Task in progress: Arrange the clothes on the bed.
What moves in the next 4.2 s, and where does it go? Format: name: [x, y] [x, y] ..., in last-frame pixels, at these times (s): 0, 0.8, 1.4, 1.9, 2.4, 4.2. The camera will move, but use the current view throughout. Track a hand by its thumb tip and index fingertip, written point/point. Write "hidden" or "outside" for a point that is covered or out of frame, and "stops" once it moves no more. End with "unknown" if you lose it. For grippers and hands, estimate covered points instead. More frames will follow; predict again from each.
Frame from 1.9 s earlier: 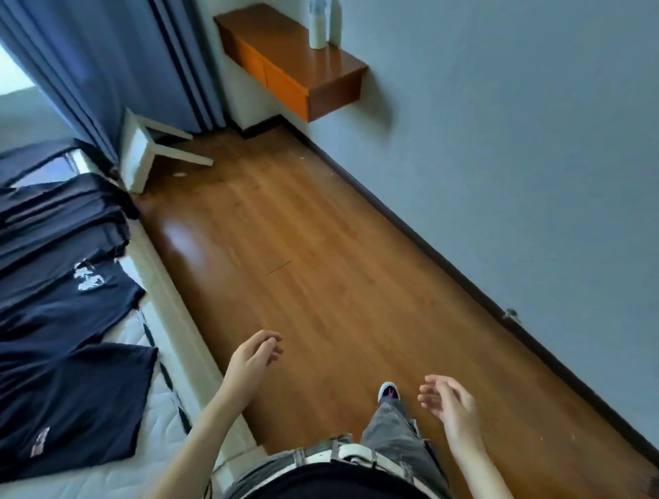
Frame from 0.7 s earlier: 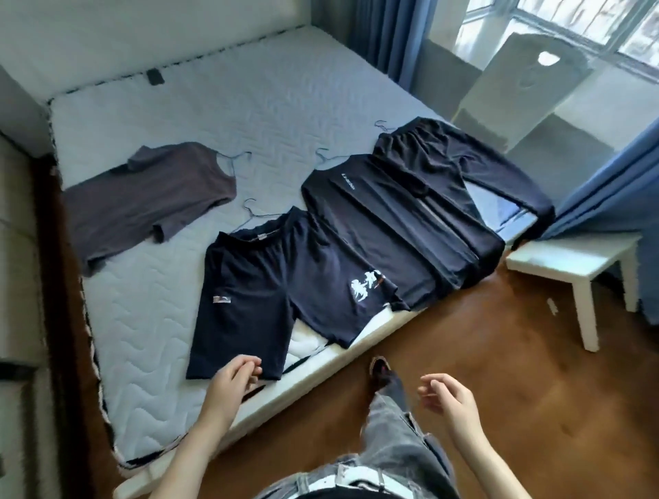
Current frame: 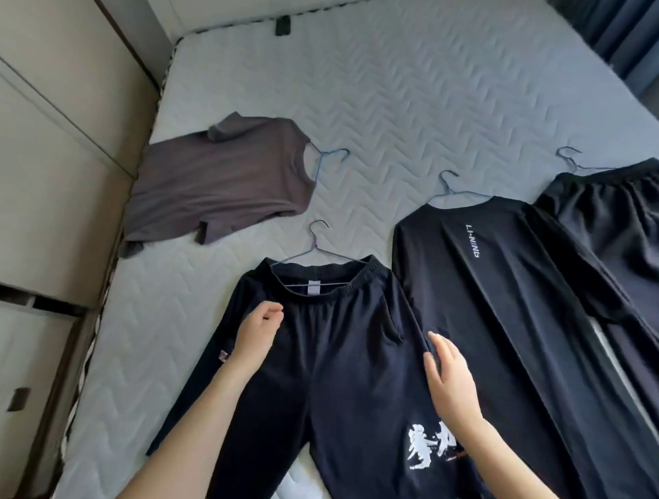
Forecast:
navy shorts on purple hanger: [314, 381] [314, 357] [286, 468] outside outside hidden
left hand: [281, 316]/[287, 311] [293, 249]/[290, 255] outside unknown
right hand: [429, 356]/[430, 336] [396, 358]/[402, 335] [521, 462]/[480, 453] outside unknown

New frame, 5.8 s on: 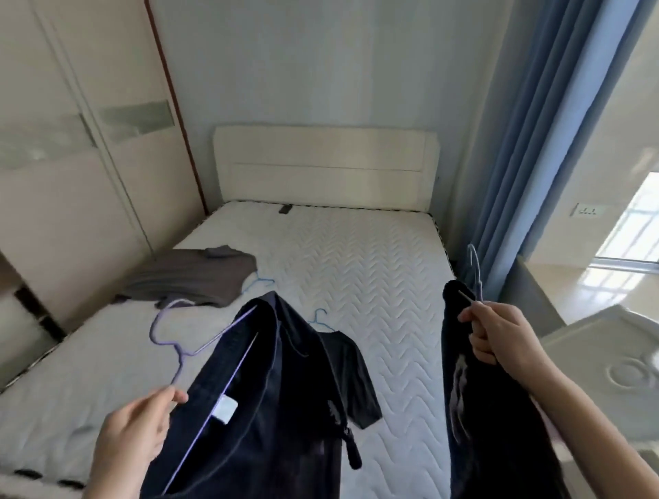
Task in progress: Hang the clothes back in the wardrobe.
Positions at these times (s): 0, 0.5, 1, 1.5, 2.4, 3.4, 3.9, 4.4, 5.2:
black trousers on purple hanger: hidden [287, 425] outside outside outside outside outside outside outside

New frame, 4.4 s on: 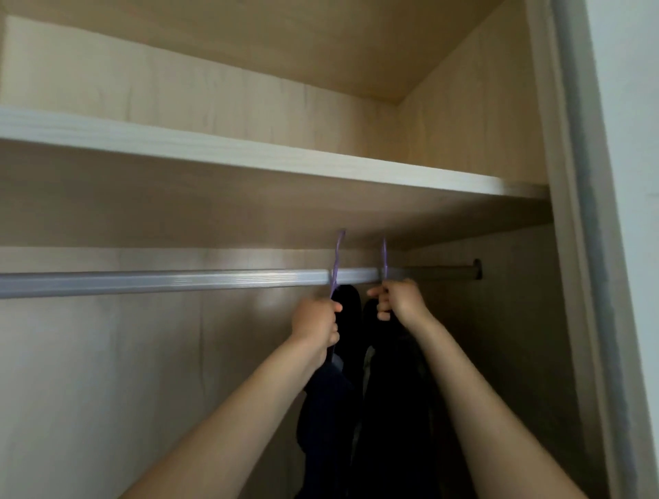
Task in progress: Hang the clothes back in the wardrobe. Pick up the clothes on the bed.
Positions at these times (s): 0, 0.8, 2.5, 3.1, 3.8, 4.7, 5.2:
navy shorts on purple hanger: [329, 406] [403, 417] outside hidden hidden hidden hidden
black trousers on purple hanger: [396, 412] [451, 431] outside hidden hidden hidden hidden
left hand: [332, 311]/[336, 309] [403, 333]/[412, 333] unknown
right hand: [386, 285]/[373, 291] [436, 312]/[425, 318] unknown

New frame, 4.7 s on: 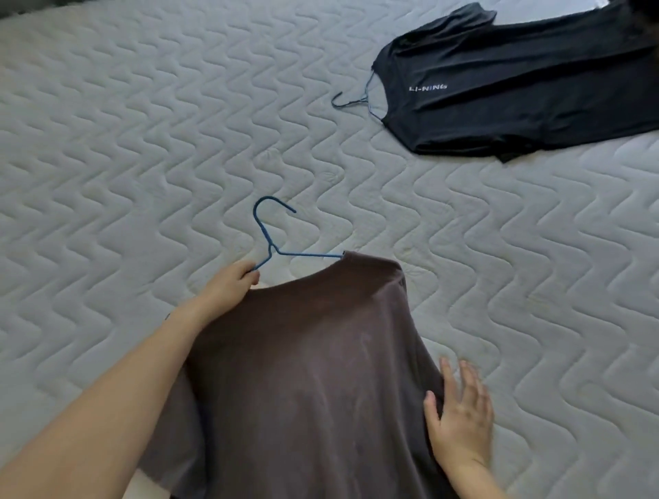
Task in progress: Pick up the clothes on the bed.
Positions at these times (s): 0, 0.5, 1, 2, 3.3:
brown T-shirt on blue hanger: [309, 396] outside outside outside outside
right hand: [430, 395]/[444, 367] outside unknown

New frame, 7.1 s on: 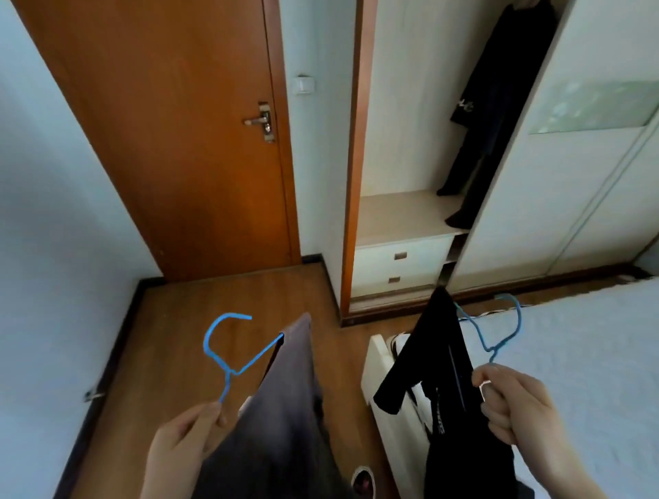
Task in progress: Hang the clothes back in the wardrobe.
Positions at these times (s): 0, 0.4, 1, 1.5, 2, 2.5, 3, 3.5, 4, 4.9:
brown T-shirt on blue hanger: hidden hidden hidden [388, 190] [430, 101] [421, 38] [403, 50] [406, 54] [419, 49] [419, 49]
black Li-Ning T-shirt on blue hanger: [453, 412] [394, 283] [387, 214] [436, 176] [477, 74] [465, 7] [444, 13] [444, 13] [455, 10] outside
right hand: [484, 371]/[476, 388] [412, 233]/[407, 240] [416, 180]/[408, 180] [457, 142]/[451, 143] [476, 63]/[476, 63] outside outside outside outside [517, 4]/[513, 14]

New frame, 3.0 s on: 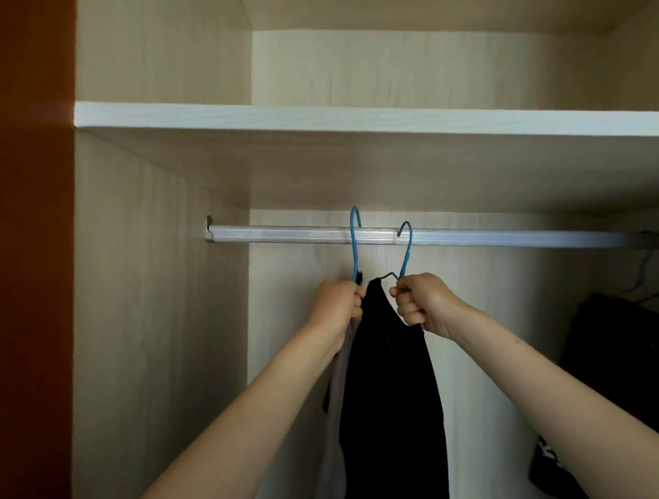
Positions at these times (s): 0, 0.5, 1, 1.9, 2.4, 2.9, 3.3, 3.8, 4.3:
navy shorts on purple hanger: [587, 381] [587, 381] [587, 381] [610, 417] [543, 424] [575, 443] stops
black trousers on purple hanger: [644, 360] [644, 360] [644, 360] [644, 360] [644, 360] [644, 360] outside outside outside
brown T-shirt on blue hanger: [335, 412] [352, 410] [386, 400] stops
black Li-Ning T-shirt on blue hanger: [393, 401] [395, 392] [434, 383] [447, 366] stops
left hand: [353, 294]/[362, 295] [365, 301]/[376, 311] [352, 237]/[337, 238] stops
right hand: [401, 289]/[396, 293] [404, 283]/[398, 286] [423, 285]/[415, 298] [632, 317]/[629, 338] [517, 313]/[502, 321] [543, 287]/[533, 302] outside [647, 312]/[633, 313] [615, 314]/[602, 302]

